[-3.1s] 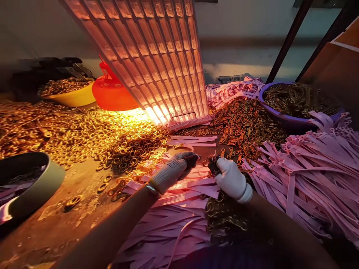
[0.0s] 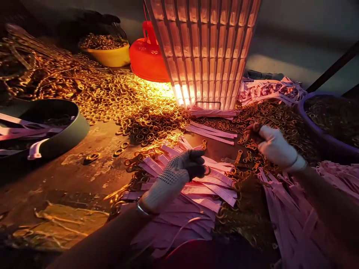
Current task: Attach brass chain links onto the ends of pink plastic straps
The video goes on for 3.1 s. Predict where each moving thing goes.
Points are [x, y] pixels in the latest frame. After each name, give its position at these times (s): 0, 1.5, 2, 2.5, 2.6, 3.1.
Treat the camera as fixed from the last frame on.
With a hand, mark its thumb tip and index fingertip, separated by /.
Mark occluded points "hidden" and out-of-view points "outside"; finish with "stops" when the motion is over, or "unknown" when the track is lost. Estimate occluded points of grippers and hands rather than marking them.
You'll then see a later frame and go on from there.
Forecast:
bunch of brass chain links: [251, 133] [241, 179] [234, 174] [227, 170] [225, 169] [224, 169]
pink plastic strap: [210, 136] [210, 136] [210, 140] [212, 186] [213, 180] [214, 179]
left hand: [205, 167]/[204, 153] [228, 148]/[232, 146] [228, 154]/[230, 154] [214, 175]/[210, 179] [209, 167]/[207, 173] [217, 171]/[210, 183]
right hand: [253, 134]/[246, 130] [242, 184]/[235, 175] unknown

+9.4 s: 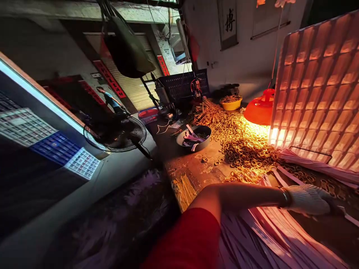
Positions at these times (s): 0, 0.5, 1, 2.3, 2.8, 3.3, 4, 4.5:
bunch of brass chain links: hidden hidden [340, 234] hidden hidden hidden [340, 256] outside
pink plastic strap: [342, 214] [331, 227] [319, 240] hidden hidden hidden hidden hidden

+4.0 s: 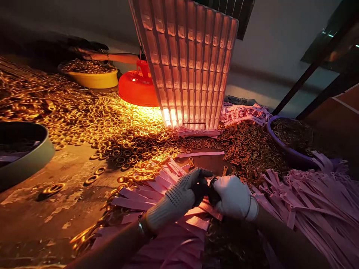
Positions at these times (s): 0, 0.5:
bunch of brass chain links: [213, 184] [241, 167]
right hand: [210, 194]/[214, 192] [242, 172]/[235, 170]

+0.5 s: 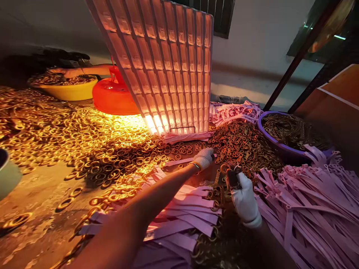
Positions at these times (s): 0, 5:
bunch of brass chain links: [231, 171] outside
right hand: [232, 177]/[225, 175] outside

